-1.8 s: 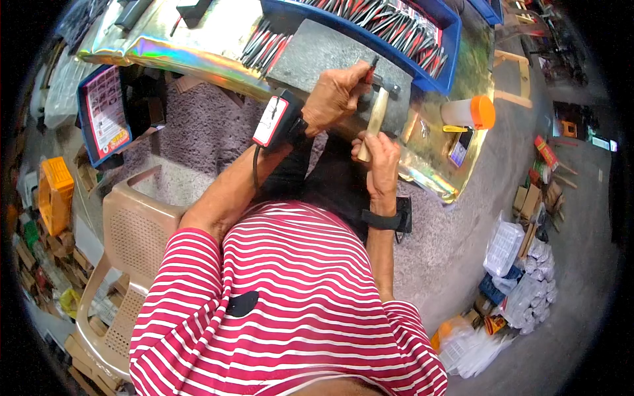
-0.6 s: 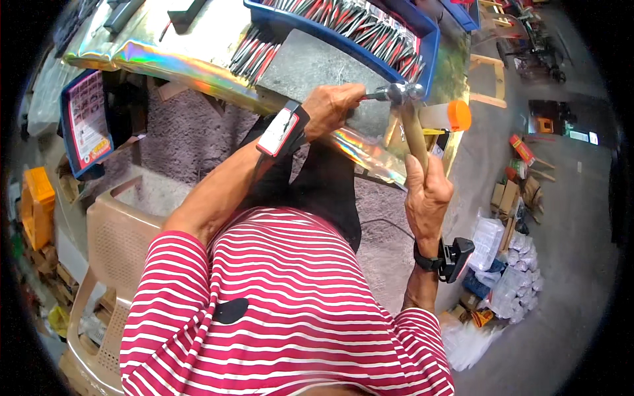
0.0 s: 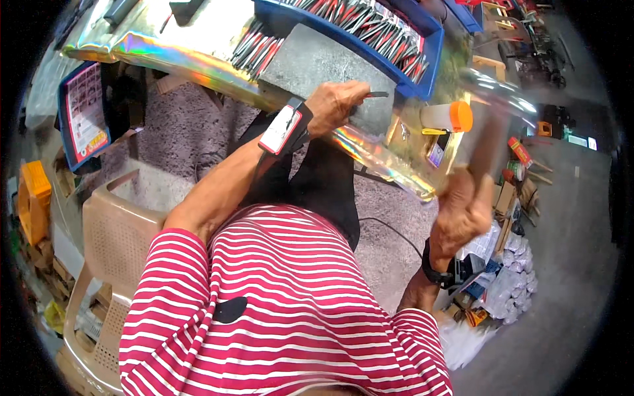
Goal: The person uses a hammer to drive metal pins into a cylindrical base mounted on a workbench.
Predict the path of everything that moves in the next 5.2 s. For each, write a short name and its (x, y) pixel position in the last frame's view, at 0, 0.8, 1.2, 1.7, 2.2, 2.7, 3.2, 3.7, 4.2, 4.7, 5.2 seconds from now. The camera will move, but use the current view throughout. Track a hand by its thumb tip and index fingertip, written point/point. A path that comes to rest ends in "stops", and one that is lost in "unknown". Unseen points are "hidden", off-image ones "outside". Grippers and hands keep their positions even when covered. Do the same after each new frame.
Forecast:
wooden-handled hammer: (488, 139) (381, 125) (369, 126) (369, 128) stops
red and steel tweezers: (367, 95) (361, 86) (323, 73) (313, 70) (302, 68) hidden hidden hidden hidden hidden hidden
left hand: (357, 103)/(361, 97) (354, 97)/(357, 92) (332, 74)/(333, 77) (326, 72)/(327, 77) (317, 70)/(317, 77) (312, 69)/(309, 75) (313, 76)/(307, 78) (314, 78)/(308, 81) (285, 63)/(284, 63) (227, 41)/(219, 40) (236, 36)/(229, 34)
right hand: (460, 171)/(458, 170) (380, 140)/(366, 149) (371, 136)/(353, 144) stops

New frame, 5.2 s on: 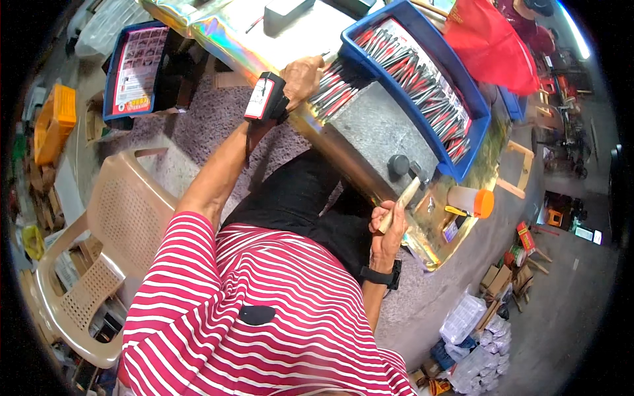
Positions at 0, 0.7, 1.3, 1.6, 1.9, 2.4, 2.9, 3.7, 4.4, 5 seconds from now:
red and steel tweezers: hidden hidden hidden hidden (328, 69) (341, 121) (367, 168) (369, 157) (373, 155) (366, 150)
left hand: (311, 66)/(305, 61) (318, 68)/(313, 63) (318, 67)/(315, 63) (317, 66)/(315, 63) (312, 76)/(312, 74) (337, 138)/(339, 135) (371, 178)/(374, 175) (382, 171)/(382, 170) (382, 167)/(385, 164) (376, 163)/(377, 159)
right hand: (404, 204)/(386, 204) (403, 204)/(385, 204) (402, 204)/(383, 203) (402, 203)/(384, 203) (403, 203)/(384, 202) (404, 203)/(385, 203) (403, 202)/(385, 202) (399, 203)/(384, 204) (408, 213)/(388, 210) (411, 216)/(406, 215)

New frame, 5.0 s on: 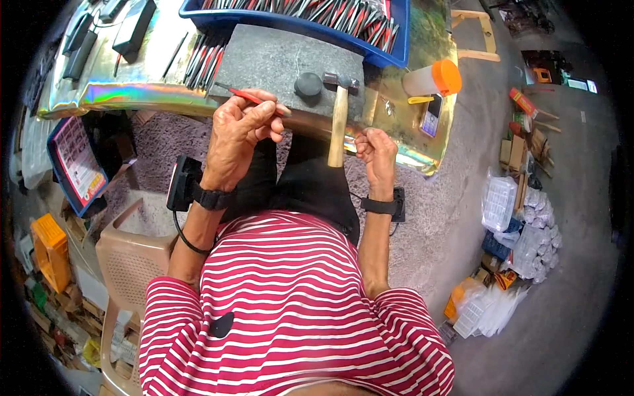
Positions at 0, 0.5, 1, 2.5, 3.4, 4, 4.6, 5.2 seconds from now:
red and steel tweezers: (252, 97) (251, 97) (252, 99) (271, 119) (275, 120) (268, 114) (270, 118) (268, 124)
left hand: (268, 103)/(273, 97) (268, 102)/(273, 97) (273, 102)/(276, 100) (286, 125)/(288, 120) (290, 127)/(292, 125) (284, 120)/(287, 118) (285, 123)/(287, 123) (283, 130)/(285, 129)
right hand: (372, 129)/(367, 131) (396, 118)/(392, 121) (393, 111)/(394, 112) (398, 115)/(398, 115) (403, 117)/(403, 118) (402, 107)/(401, 105) (340, 122)/(336, 113) (333, 127)/(328, 119)

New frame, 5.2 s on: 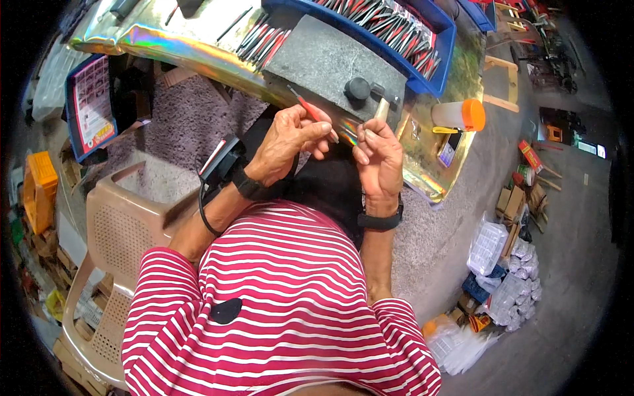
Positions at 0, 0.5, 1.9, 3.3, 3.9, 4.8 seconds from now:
small metal pin: (363, 130) (362, 131) (357, 131) (347, 135) (342, 141) (342, 137)
right hand: (371, 133)/(368, 124) (370, 134)/(367, 126) (365, 133)/(364, 126) (358, 137)/(356, 129) (350, 142)/(350, 132) (346, 139)/(349, 127)

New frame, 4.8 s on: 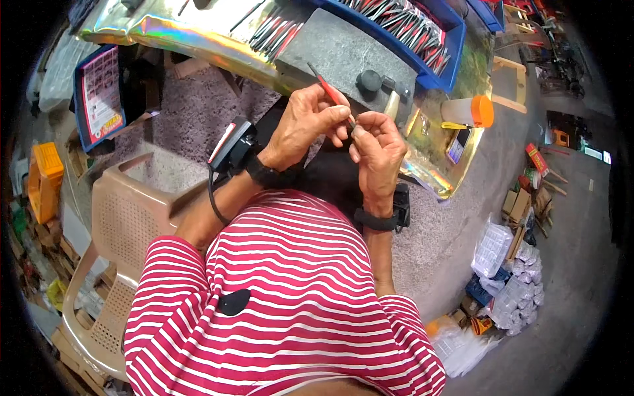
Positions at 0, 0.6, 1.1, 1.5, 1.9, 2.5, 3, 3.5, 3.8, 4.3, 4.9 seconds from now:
wooden-handled hammer: (391, 107) (391, 107) (391, 107) (391, 107) (391, 107) (387, 116) (401, 110) (437, 109) (551, 168) (505, 142) (401, 112)
red and steel tweezers: (334, 94) (362, 61) (361, 57) (366, 59) (365, 57) (374, 71) (380, 79) (389, 81) stops
left hand: (348, 106)/(346, 108) (370, 73)/(370, 72) (369, 70)/(368, 68) (369, 74)/(368, 71) (370, 70)/(368, 68) (370, 83)/(373, 73) (376, 87)/(378, 78) (375, 87)/(383, 80) (380, 86)/(380, 79) (383, 84)/(383, 80) (376, 89)/(383, 80)
right hand: (358, 129)/(360, 117) (380, 98)/(383, 90) (395, 131)/(396, 128) (389, 131)/(387, 133) (388, 126)/(385, 132) (378, 124)/(370, 124) (393, 124)/(387, 133) (433, 134)/(437, 130) (486, 156)/(485, 150) (464, 144)/(472, 140) (402, 118)/(391, 127)

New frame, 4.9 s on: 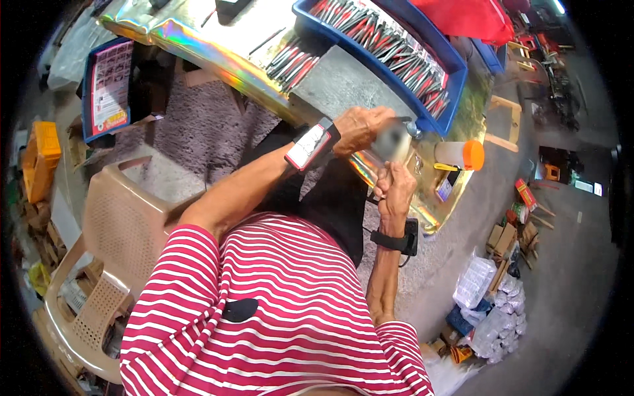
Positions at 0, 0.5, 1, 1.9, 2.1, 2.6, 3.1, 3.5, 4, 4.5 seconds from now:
red and steel tweezers: (266, 42) (266, 42) (266, 42) (266, 42) (266, 42) (263, 39) (261, 43) (255, 43) (245, 41) (246, 43)
red and steel tweezers: (391, 120) (375, 42) (377, 22) hidden hidden hidden hidden hidden hidden hidden
left hand: (378, 129)/(386, 122) (370, 58)/(370, 50) (386, 44)/(378, 43) (259, 43)/(258, 37) (260, 40)/(256, 32) (265, 40)/(265, 40) (264, 38)/(264, 42) (261, 37)/(265, 43) (252, 37)/(258, 42) (254, 39)/(259, 43)
right hand: (399, 158)/(388, 166) (384, 159)/(378, 173) (382, 163)/(382, 180) (395, 167)/(394, 173) (396, 171)/(394, 177) (391, 169)/(389, 177) stops

